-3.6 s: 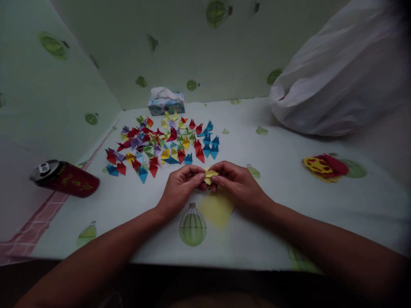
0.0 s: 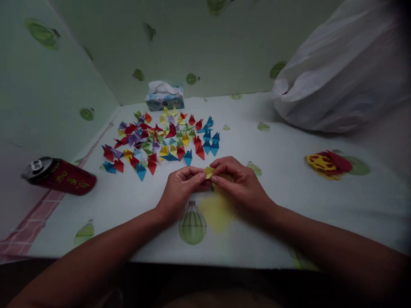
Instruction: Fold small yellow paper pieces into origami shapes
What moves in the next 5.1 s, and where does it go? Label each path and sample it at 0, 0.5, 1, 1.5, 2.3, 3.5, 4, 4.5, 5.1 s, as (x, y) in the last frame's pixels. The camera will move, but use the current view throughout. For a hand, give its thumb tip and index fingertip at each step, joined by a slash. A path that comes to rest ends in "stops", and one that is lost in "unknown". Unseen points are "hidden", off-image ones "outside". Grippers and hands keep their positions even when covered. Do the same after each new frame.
folded yellow origami paper: (209, 173) (212, 174) (213, 176) (210, 173) (210, 178) stops
left hand: (209, 174)/(205, 174) (214, 178)/(209, 174) (213, 181)/(209, 178) (210, 177)/(205, 175) (214, 181)/(209, 181) (211, 179)/(208, 179) (211, 179)/(207, 179) (208, 178)/(207, 177) (210, 174)/(207, 176)
right hand: (212, 177)/(216, 180) (212, 177)/(219, 180) (214, 178)/(223, 183) (211, 178)/(219, 170) (211, 179)/(217, 182) (209, 181)/(216, 181) (214, 180)/(216, 182) (216, 179)/(215, 184) (214, 173)/(214, 176)

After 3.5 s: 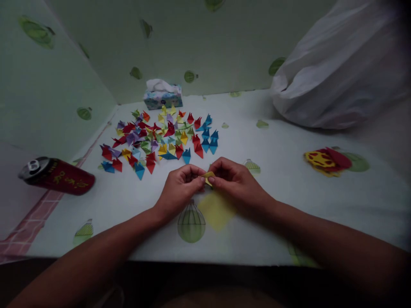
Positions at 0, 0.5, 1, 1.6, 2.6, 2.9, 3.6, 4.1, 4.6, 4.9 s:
right hand: (207, 179)/(214, 179) (212, 178)/(214, 180) (214, 177)/(213, 182) (213, 171)/(213, 175) (211, 172)/(212, 179) (210, 175)/(212, 178) (211, 172)/(211, 178) (211, 172)/(214, 172) (214, 175)/(215, 179) (213, 176)/(217, 179)

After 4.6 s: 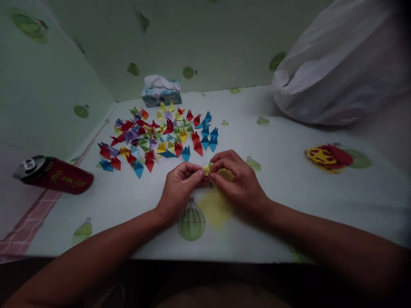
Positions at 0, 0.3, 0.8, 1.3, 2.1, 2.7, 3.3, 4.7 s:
left hand: (207, 171)/(201, 172) (210, 173)/(203, 174) (215, 178)/(207, 172) (213, 176)/(205, 175) (210, 174)/(201, 174) (213, 176)/(203, 176) (211, 173)/(208, 173) (207, 168)/(206, 175)
right hand: (213, 173)/(214, 176) (213, 173)/(217, 176) (215, 170)/(220, 174) (213, 174)/(219, 176) (211, 175)/(218, 171) (212, 174)/(217, 166) (210, 175)/(212, 173) (209, 170)/(212, 173)

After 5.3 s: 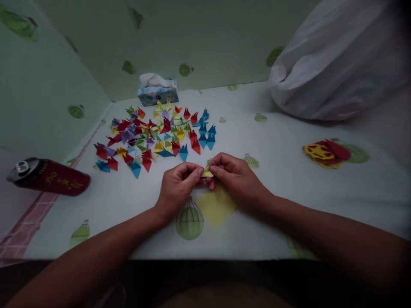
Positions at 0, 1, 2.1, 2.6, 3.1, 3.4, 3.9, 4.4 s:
folded yellow origami paper: (207, 173) (208, 174) (207, 172) (205, 169) (205, 173) (205, 179) stops
left hand: (206, 169)/(203, 172) (208, 171)/(204, 173) (207, 173)/(205, 172) (204, 168)/(203, 170) (204, 170)/(202, 173) (206, 170)/(202, 174) (204, 170)/(200, 178) (202, 164)/(199, 180)
right hand: (207, 168)/(209, 171) (206, 169)/(209, 171) (206, 170)/(210, 170) (205, 170)/(208, 171) (203, 172)/(210, 176) (205, 174)/(211, 181) (203, 178)/(212, 187) (202, 178)/(211, 186)

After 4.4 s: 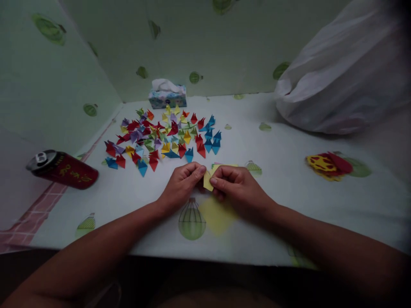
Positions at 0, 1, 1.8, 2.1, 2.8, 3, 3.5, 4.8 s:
folded yellow origami paper: (208, 180) (215, 189) (207, 188) (210, 181) (216, 176) (215, 176) (211, 175) (210, 171)
left hand: (208, 167)/(205, 182) (222, 186)/(212, 189) (211, 173)/(202, 187) (213, 173)/(206, 182) (217, 178)/(214, 168) (213, 174)/(207, 175) (212, 176)/(208, 182) (205, 169)/(204, 170)
right hand: (208, 180)/(216, 188) (210, 177)/(218, 185) (205, 185)/(213, 199) (210, 179)/(220, 195) (212, 172)/(216, 185) (210, 172)/(215, 187) (215, 174)/(217, 186) (215, 172)/(211, 176)

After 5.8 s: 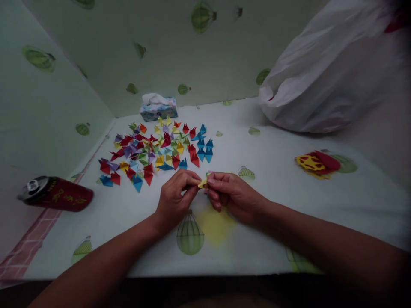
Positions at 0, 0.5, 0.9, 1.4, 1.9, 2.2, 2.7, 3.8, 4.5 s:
folded yellow origami paper: (203, 183) (202, 186) (204, 187) (205, 183) (205, 179) (207, 183) (205, 184) (202, 184) (205, 196)
left hand: (198, 184)/(200, 188) (199, 187)/(202, 191) (199, 188)/(203, 192) (198, 187)/(202, 189) (198, 185)/(198, 189) (200, 188)/(208, 181) (197, 188)/(208, 182) (197, 179)/(191, 175) (202, 185)/(200, 183)
right hand: (205, 180)/(208, 188) (204, 188)/(205, 191) (207, 187)/(207, 194) (210, 186)/(210, 191) (211, 177)/(213, 183) (211, 178)/(213, 183) (205, 182)/(210, 178) (206, 194)/(214, 199) (202, 186)/(209, 191)

